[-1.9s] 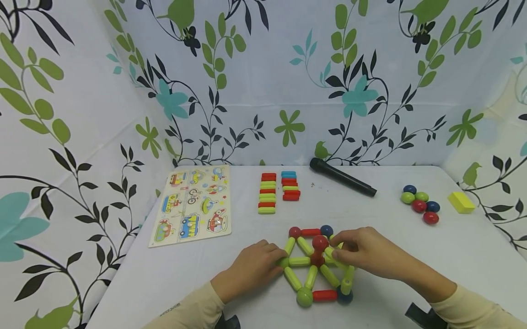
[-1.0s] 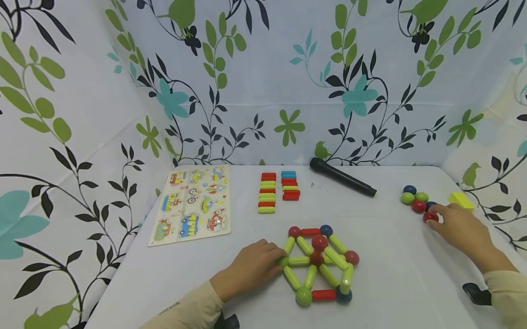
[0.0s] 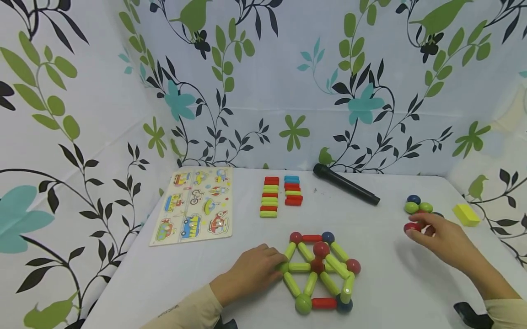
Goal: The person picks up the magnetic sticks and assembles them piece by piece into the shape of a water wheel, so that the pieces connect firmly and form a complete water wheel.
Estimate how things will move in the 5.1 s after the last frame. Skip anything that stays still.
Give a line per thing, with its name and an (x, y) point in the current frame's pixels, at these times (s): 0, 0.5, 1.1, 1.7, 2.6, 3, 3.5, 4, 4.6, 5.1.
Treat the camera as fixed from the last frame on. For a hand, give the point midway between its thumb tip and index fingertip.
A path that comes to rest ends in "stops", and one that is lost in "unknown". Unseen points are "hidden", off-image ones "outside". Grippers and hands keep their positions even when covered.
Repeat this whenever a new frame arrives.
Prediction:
red magnetic ball: (413, 228) (364, 290) (356, 286) (351, 288) stops
red magnetic stick: (293, 203) (293, 203) (293, 203) (293, 203) (293, 203) (293, 203) (293, 203) (290, 203) (312, 209) (339, 232)
right hand: (402, 228) (354, 289) (345, 289) (340, 290) (342, 280) (334, 221) (294, 205) (286, 206) (303, 210) (333, 235)

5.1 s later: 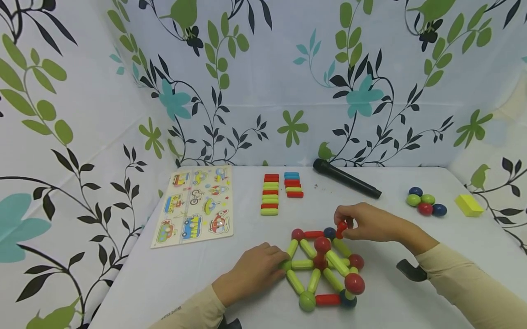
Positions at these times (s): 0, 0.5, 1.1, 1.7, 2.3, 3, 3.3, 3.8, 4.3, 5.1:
red magnetic stick: (341, 228) (360, 254) stops
red magnetic stick: (295, 195) (295, 195) (295, 195) (295, 195) (294, 195) (300, 198) (305, 201) (318, 200) (338, 233) (340, 241)
right hand: (335, 232) (350, 257) (350, 257) (324, 193) (295, 200) (297, 202) (300, 203) (314, 206) (332, 237) (346, 221)

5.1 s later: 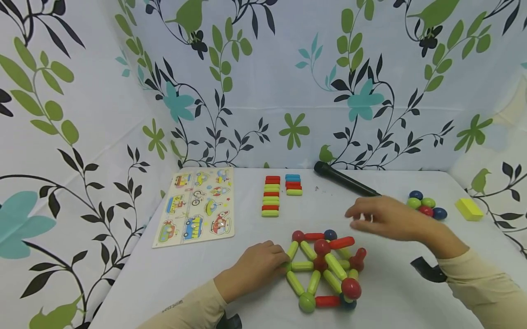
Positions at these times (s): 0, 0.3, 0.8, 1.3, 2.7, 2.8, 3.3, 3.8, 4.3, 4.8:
green magnetic ball: (414, 203) (414, 203) (412, 203) (402, 201) (364, 241) (365, 243) stops
right hand: (346, 222) (402, 197) (409, 203) (393, 201) (353, 242) (354, 244) (351, 246) (342, 245) stops

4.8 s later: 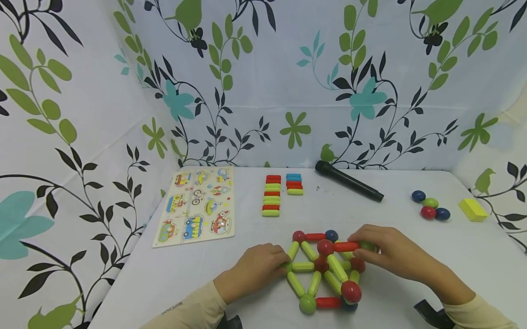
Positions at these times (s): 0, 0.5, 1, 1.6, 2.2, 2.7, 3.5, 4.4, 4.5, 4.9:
lime green magnetic stick: (295, 192) (295, 192) (295, 192) (295, 192) (292, 192) (299, 194) (329, 188) (351, 269) stops
right hand: (344, 249) (345, 248) (343, 250) (334, 202) (296, 200) (295, 197) (323, 191) (343, 266) (342, 269) (348, 272)

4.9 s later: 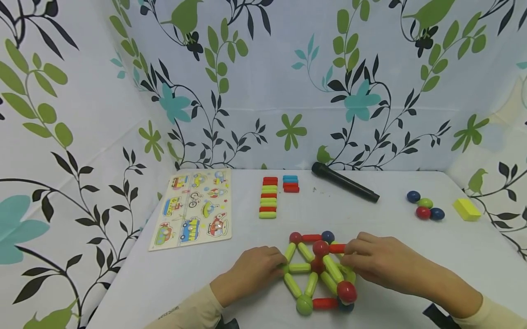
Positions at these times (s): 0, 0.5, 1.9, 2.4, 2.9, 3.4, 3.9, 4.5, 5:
lime green magnetic stick: (333, 269) (333, 269) (333, 269) (333, 269) (333, 269) (333, 269) (333, 269) (325, 266) (303, 261)
red magnetic ball: (347, 292) (347, 292) (350, 284) (351, 283) (351, 281) (350, 280) (351, 280) (329, 288) (289, 277)
red magnetic stick: hidden hidden hidden hidden hidden hidden hidden (355, 277) (328, 301)
red magnetic stick: (338, 249) (338, 249) (338, 249) (338, 249) (338, 249) (338, 249) (338, 249) (339, 253) (324, 265)
green magnetic ball: (360, 245) (360, 245) (360, 245) (360, 245) (360, 245) (360, 245) (360, 245) (361, 263) (335, 289)
lime green magnetic stick: (347, 270) (350, 270) hidden hidden hidden (354, 264) (355, 259) (345, 274) (311, 282)
left hand: (281, 269) (281, 269) (281, 269) (281, 269) (281, 269) (282, 270) (305, 309) (290, 294) (270, 260)
right hand: (344, 272) (341, 282) (342, 286) (342, 283) (341, 281) (345, 268) (348, 240) (353, 277) (341, 314)

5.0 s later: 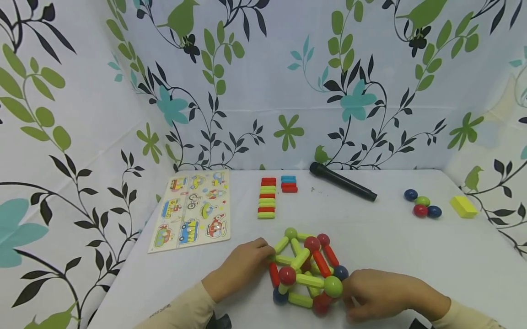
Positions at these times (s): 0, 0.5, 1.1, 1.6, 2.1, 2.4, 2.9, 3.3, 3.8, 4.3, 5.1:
red magnetic ball: (287, 276) (287, 275) (284, 275) (274, 266) stops
red magnetic stick: (326, 300) (324, 298) (323, 299) (304, 305) stops
red magnetic stick: (321, 263) (321, 263) (319, 264) (310, 269) stops
green magnetic ball: (333, 287) (332, 286) (329, 287) (311, 293) stops
lime green magnetic stick: (310, 281) (310, 281) (306, 279) (291, 278) stops
red magnetic stick: (289, 190) (289, 190) (289, 190) (289, 190) (289, 190) (287, 190) (287, 190) (289, 193) (317, 206) (342, 271) (339, 282)
left hand: (269, 259) (286, 267) (287, 276) (277, 267) stops
right hand: (339, 312) (334, 282) (334, 278) (323, 262) (291, 190) (286, 192) (286, 191) (286, 195) (312, 210) (335, 271) (335, 258)

